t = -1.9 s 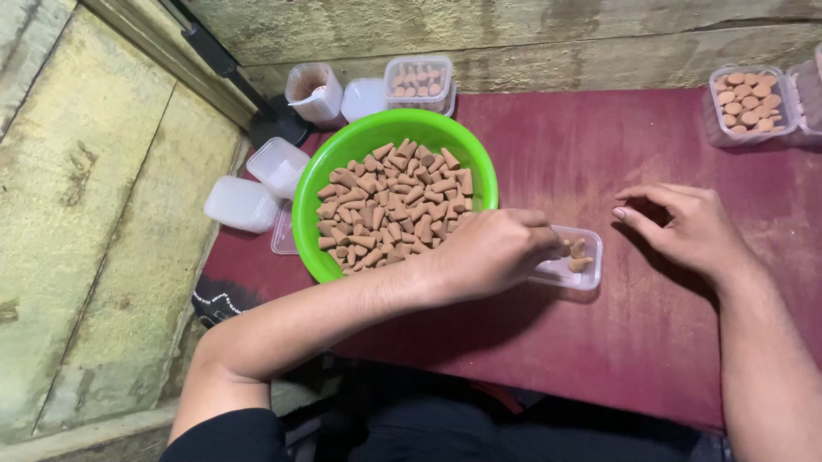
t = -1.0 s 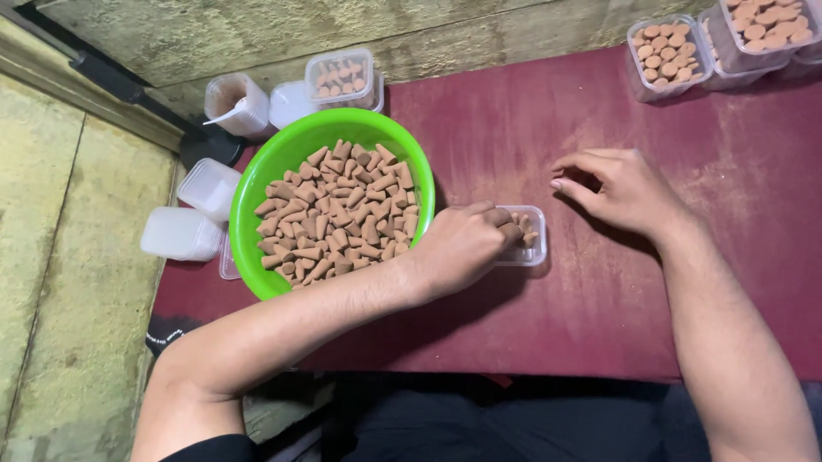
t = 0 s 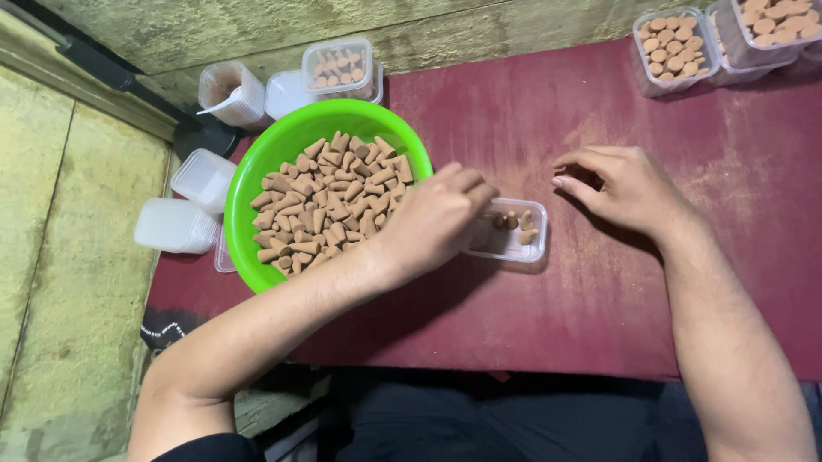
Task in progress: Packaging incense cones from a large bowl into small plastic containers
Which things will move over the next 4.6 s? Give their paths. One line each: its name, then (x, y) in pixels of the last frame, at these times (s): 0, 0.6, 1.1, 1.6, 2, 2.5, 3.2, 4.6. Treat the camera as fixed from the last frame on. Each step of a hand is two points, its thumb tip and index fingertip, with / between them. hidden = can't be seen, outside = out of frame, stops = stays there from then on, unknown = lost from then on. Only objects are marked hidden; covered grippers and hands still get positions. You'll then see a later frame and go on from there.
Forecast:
brown incense cone: hidden hidden hidden (498, 213) (480, 209) stops
left hand: (473, 213)/(488, 196) (357, 189)/(368, 182) (467, 215)/(472, 206) (488, 214)/(482, 212) (377, 155)/(396, 143) (376, 186)/(371, 187) (458, 204)/(460, 204) (407, 180)/(396, 170)

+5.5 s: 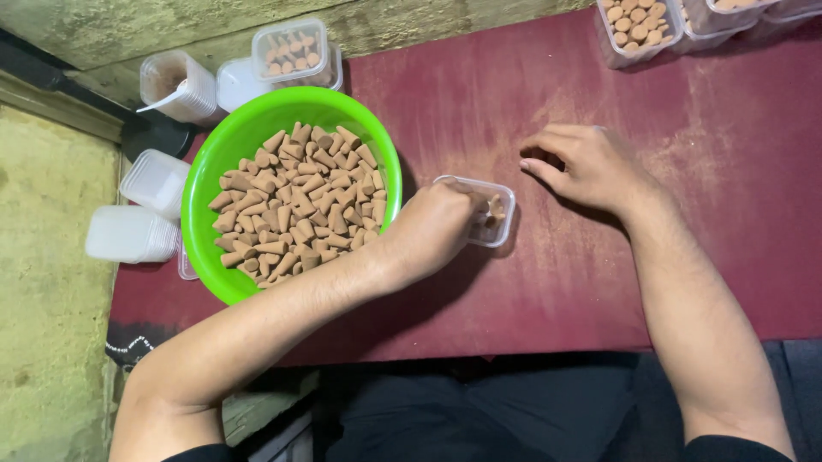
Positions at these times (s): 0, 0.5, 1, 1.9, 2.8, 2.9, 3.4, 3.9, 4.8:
brown incense cone: hidden hidden hidden (299, 192) (432, 205) hidden hidden hidden hidden
brown incense cone: hidden hidden hidden hidden hidden hidden hidden (285, 201) (425, 208)
left hand: (469, 216)/(478, 219) (371, 172)/(365, 155) (229, 162)/(224, 138) (235, 173)/(229, 154) stops
right hand: (526, 164)/(520, 150) (527, 159)/(521, 149) (508, 136)/(511, 131) (305, 198)/(294, 191) (445, 215)/(442, 195) (413, 208)/(397, 191) (327, 195)/(322, 189) (323, 200)/(294, 194) (431, 228)/(433, 226)

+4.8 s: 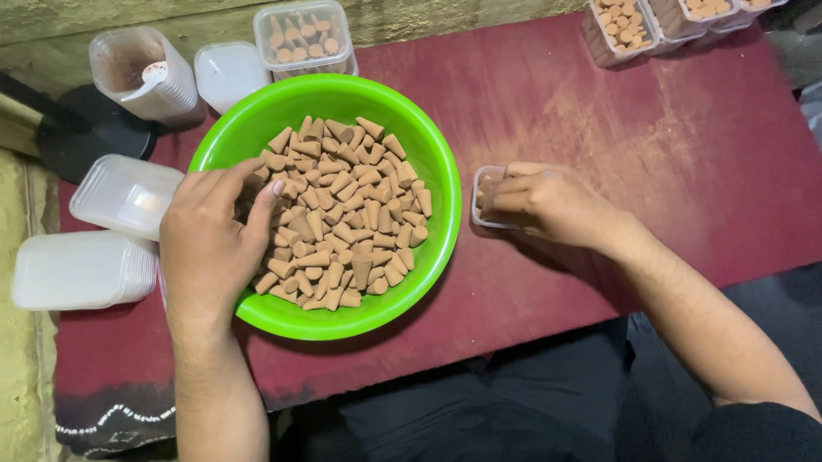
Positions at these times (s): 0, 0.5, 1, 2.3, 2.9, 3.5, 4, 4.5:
right hand: (490, 223)/(495, 220) (463, 220)/(440, 220) (408, 218)/(395, 224) (489, 220)/(466, 205) (433, 195)/(436, 195) (557, 227)/(527, 199) (523, 221)/(506, 221) (519, 222)/(500, 217)

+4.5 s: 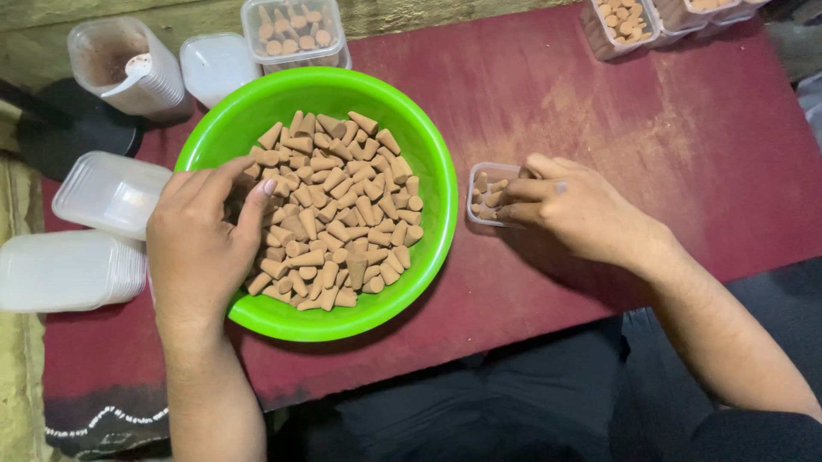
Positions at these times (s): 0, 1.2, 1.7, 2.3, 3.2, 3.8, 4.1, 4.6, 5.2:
small clear plastic container: (496, 195) (496, 195) (496, 195) (496, 195) (496, 195) (496, 195) (496, 195) (496, 195) (515, 203)
brown incense cone: hidden (350, 254) (533, 206) (526, 213) (514, 223) (514, 223) (514, 223) hidden hidden
brown incense cone: hidden hidden hidden hidden hidden hidden hidden (559, 243) (559, 216)
left hand: (264, 185)/(252, 162) (270, 184)/(252, 160) (269, 184)/(256, 161) (267, 186)/(254, 163) (263, 183)/(259, 170) (276, 215)/(267, 200) (410, 201)/(399, 178) (564, 259)/(566, 244) (556, 258)/(490, 190)
right hand: (517, 218)/(499, 213) (378, 248)/(351, 248) (552, 213)/(544, 195) (548, 229)/(530, 220) (598, 210)/(598, 209) (589, 236)/(587, 234) (591, 238)/(588, 238) (560, 251)/(555, 232) (570, 214)/(562, 210)

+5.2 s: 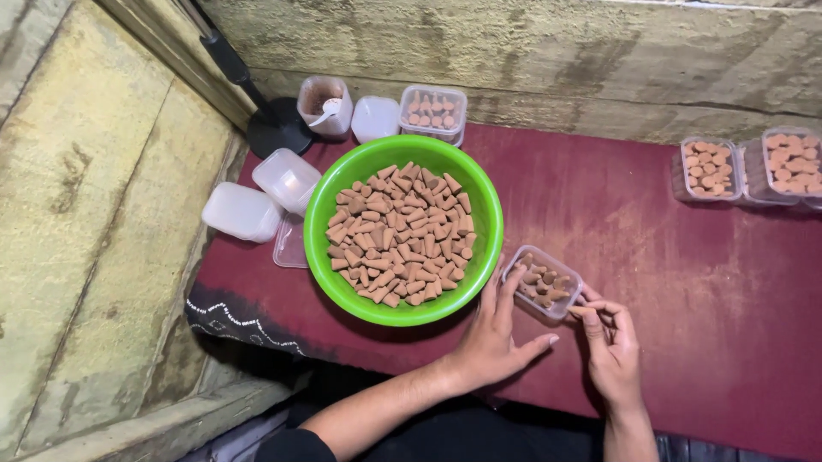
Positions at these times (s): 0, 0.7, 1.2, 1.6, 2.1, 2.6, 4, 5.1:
small clear plastic container: (542, 285) (540, 313) (540, 313) (541, 312) (537, 312) (537, 313) (544, 316) (544, 316)
brown incense cone: (581, 312) (586, 331) (563, 288) (558, 290) stops
left hand: (555, 340)/(521, 266) (546, 361)/(543, 281) (553, 352)/(544, 295) (553, 349)/(544, 292) (551, 350)/(539, 286) (549, 350)/(534, 279) (485, 293)/(491, 267) (461, 281)/(470, 245)
right hand: (590, 314)/(586, 308) (586, 331)/(593, 316) (560, 287)/(564, 285) (560, 295)/(558, 289) (536, 322)/(542, 313) (540, 326)/(541, 308) (590, 303)/(589, 304) (604, 329)/(600, 326)

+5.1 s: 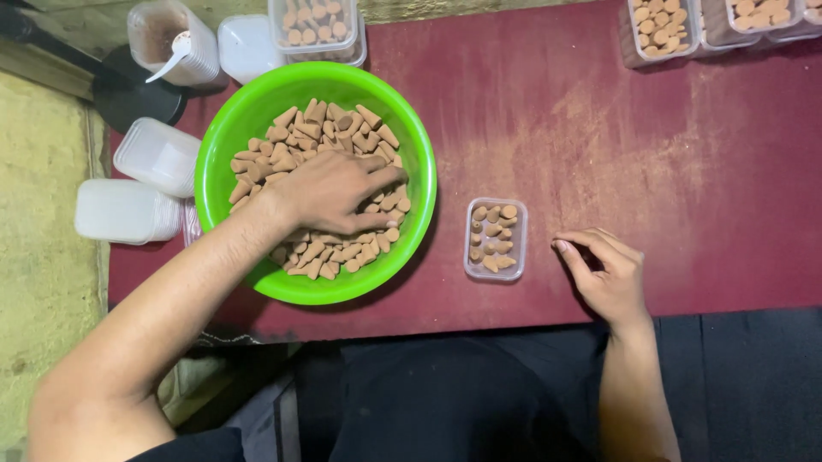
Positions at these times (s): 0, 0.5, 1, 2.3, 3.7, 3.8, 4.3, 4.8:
handful of brown incense cones: hidden (380, 205) (359, 173) (507, 151) stops
brown incense cone: hidden hidden hidden (574, 155) (479, 214) stops
left hand: (396, 227)/(400, 181) (396, 218)/(393, 182) (367, 190)/(357, 161) (514, 281)/(490, 192) (477, 272)/(476, 195) (477, 271)/(476, 194) (476, 273)/(475, 199) (481, 275)/(484, 201)
right hand: (557, 239)/(552, 237) (569, 233)/(565, 230) (571, 233)/(567, 230) (570, 164)/(581, 139) (475, 222)/(475, 218) (476, 219)/(477, 219) (536, 179)/(539, 161) (536, 162)/(536, 156)

